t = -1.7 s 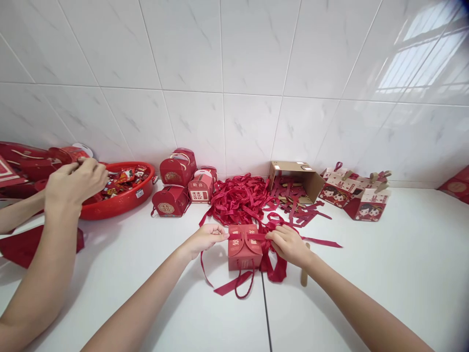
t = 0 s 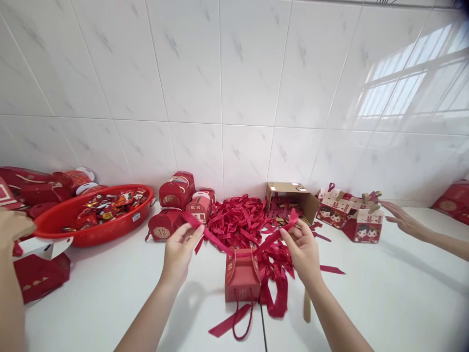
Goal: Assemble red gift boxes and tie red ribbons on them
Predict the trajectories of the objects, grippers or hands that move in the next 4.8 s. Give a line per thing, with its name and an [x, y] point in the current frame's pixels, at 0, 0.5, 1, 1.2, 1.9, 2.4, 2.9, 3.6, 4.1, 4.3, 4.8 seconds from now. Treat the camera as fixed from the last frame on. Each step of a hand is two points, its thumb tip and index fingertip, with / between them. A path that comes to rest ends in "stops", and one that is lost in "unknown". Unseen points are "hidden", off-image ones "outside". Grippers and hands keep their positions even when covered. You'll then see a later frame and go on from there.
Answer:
red satin ribbon: [242, 254] [239, 252] [240, 252] [239, 253] [242, 249] [240, 254] [243, 226] [239, 235] [242, 236] [242, 257] [240, 260]
left hand: [205, 227]/[201, 223] [219, 213]/[218, 211] [210, 214]/[207, 211] [202, 215]/[199, 212] [225, 211]/[223, 210] [230, 206]/[229, 205] [242, 211]/[240, 210] [234, 228]/[237, 212] [213, 232]/[218, 217] [184, 266]/[197, 251] [231, 257]/[229, 253]
right hand: [282, 229]/[286, 220] [283, 208]/[283, 208] [272, 212]/[274, 209] [277, 211]/[274, 212] [270, 209]/[269, 209] [270, 208]/[269, 209] [257, 209]/[259, 212] [253, 233]/[241, 239] [280, 229]/[277, 233] [300, 253]/[302, 261] [248, 274]/[246, 245]

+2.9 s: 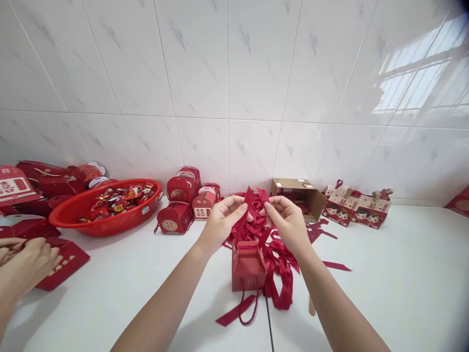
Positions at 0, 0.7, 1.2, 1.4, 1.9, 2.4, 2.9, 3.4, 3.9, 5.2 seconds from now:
pinkish-red gift box with cord handle: [248, 267] [248, 267] [248, 267] [248, 267] [246, 266] [245, 265] [252, 268] [251, 281] [248, 281] [250, 277]
red satin ribbon: [251, 220] [246, 229] [249, 230] [248, 251] [245, 253] [247, 256] [252, 255] [250, 261] stops
left hand: [249, 205]/[247, 204] [241, 222]/[244, 206] [220, 226]/[225, 211] [191, 258]/[204, 243] [237, 251]/[235, 247] [241, 257]/[234, 248] [232, 269]/[232, 274] [241, 266]/[253, 267] [244, 264]/[253, 271] [241, 264]/[236, 273]
right hand: [265, 203]/[266, 207] [260, 228]/[249, 233] [286, 225]/[284, 228] [306, 249]/[307, 256] [254, 267]/[252, 239] [255, 263]/[257, 238] [270, 248]/[270, 258] [254, 266]/[255, 273] [257, 271]/[258, 271] [267, 267]/[269, 270]

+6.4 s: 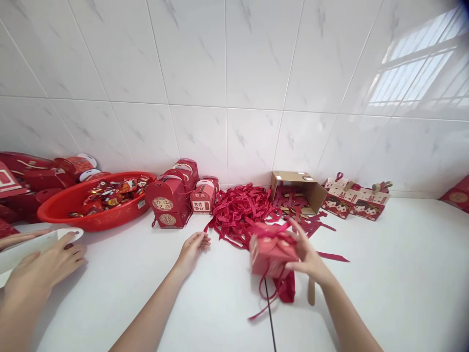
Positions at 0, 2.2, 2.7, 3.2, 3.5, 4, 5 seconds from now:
pinkish-red gift box with cord handle: [273, 251] [371, 227] stops
red satin ribbon: [273, 234] [379, 218] stops
dark red gift box with cord handle: [186, 171] [186, 171] [186, 172] [196, 162] [202, 155] [235, 268] [234, 271]
red satin ribbon: [329, 256] [329, 256] [329, 256] [329, 256] [329, 256] [329, 256] [318, 258]
dark red gift box with gold medallion: [166, 196] [187, 242] [185, 234] stops
left hand: [206, 233]/[207, 237] [192, 215]/[190, 215] [193, 179]/[185, 177] unknown
right hand: [286, 262]/[292, 219] [342, 245]/[350, 242] [341, 244]/[348, 243] [340, 242]/[345, 243] [339, 241]/[345, 241] [332, 238]/[331, 238] [323, 247]/[329, 256]

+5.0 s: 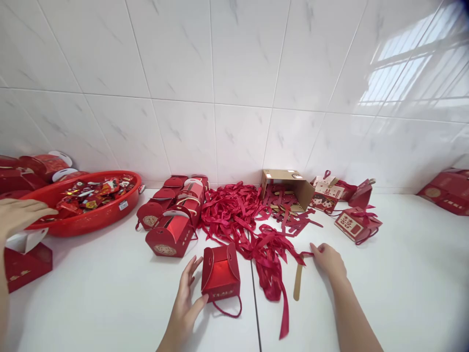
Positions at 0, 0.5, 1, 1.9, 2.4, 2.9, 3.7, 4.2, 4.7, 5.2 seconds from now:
dark red gift box with cord handle: [221, 274] [221, 274] [222, 274] [230, 275] [230, 273] [233, 276] [231, 279] [220, 281] [223, 278] [230, 285]
red satin ribbon: [306, 255] [309, 239] [292, 244] [249, 256] [249, 256] [247, 256] [242, 258] [239, 254] [231, 258] [224, 262]
left hand: [203, 288]/[196, 257] [200, 288]/[200, 259] [213, 276]/[210, 252] [227, 274]/[234, 257] [227, 271]/[234, 257] [230, 273]/[237, 258] [226, 263]/[231, 265] [216, 254]/[221, 252] [204, 262]/[205, 259] [204, 269]/[204, 260]
right hand: [311, 244]/[316, 252] [328, 229]/[333, 226] unknown

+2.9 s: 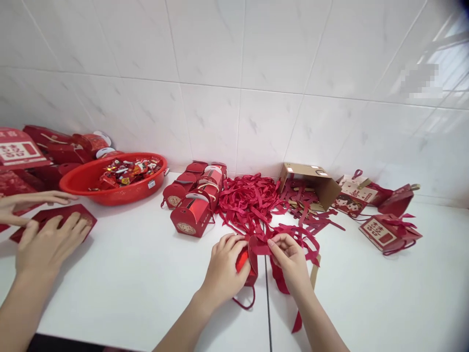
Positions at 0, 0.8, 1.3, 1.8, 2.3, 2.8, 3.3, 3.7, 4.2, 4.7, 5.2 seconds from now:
dark red gift box with cord handle: [247, 262] [245, 264] [237, 264] [238, 262] [244, 270] [244, 270] [244, 264] [247, 269] stops
red satin ribbon: [262, 245] [257, 247] [256, 243] [246, 245] [238, 248] [232, 247] [243, 252] [246, 261] [250, 254] [248, 257] [247, 256]
left hand: [245, 259]/[253, 246] [242, 249]/[247, 252] [235, 239]/[240, 237] [221, 244]/[222, 241] [221, 251]/[221, 243] [229, 240]/[230, 249] [199, 249]/[198, 255] [235, 246]/[231, 256] [231, 245]/[215, 256] [228, 249]/[222, 255] [222, 280]/[224, 274]
right hand: [269, 241]/[272, 244] [261, 244]/[264, 247] [253, 245]/[248, 244] unknown

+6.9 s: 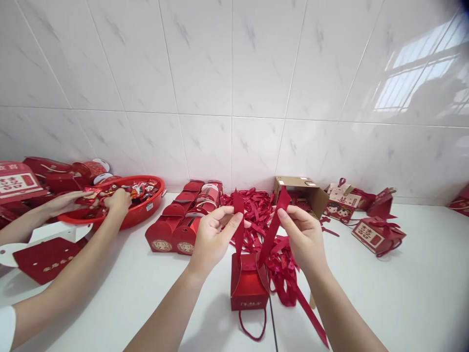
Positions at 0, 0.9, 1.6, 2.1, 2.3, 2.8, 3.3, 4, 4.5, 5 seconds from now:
dark red gift box with cord handle: [249, 283] [249, 283] [249, 283] [249, 283] [249, 283] [249, 283] [249, 283] [252, 279] [254, 278] [254, 291]
red satin ribbon: [250, 260] [253, 231] [245, 233] [247, 234] [245, 236] [249, 239] [250, 269] [252, 271] [252, 271] [255, 272]
left hand: [245, 213]/[241, 216] [256, 235]/[249, 220] [245, 224]/[246, 222] [247, 229]/[248, 224] [241, 226]/[245, 225] [218, 235]/[216, 219] [200, 276]/[204, 277] [238, 268]/[231, 268] [234, 287]/[233, 294] [244, 274]/[255, 279]
right hand: [279, 213]/[277, 218] [255, 232]/[254, 241] [264, 233]/[247, 229] [264, 237]/[248, 232] [264, 237]/[249, 233] [285, 240]/[274, 233] [305, 257]/[299, 249] [266, 257]/[268, 246] [276, 267]/[278, 280] [252, 274]/[252, 282]

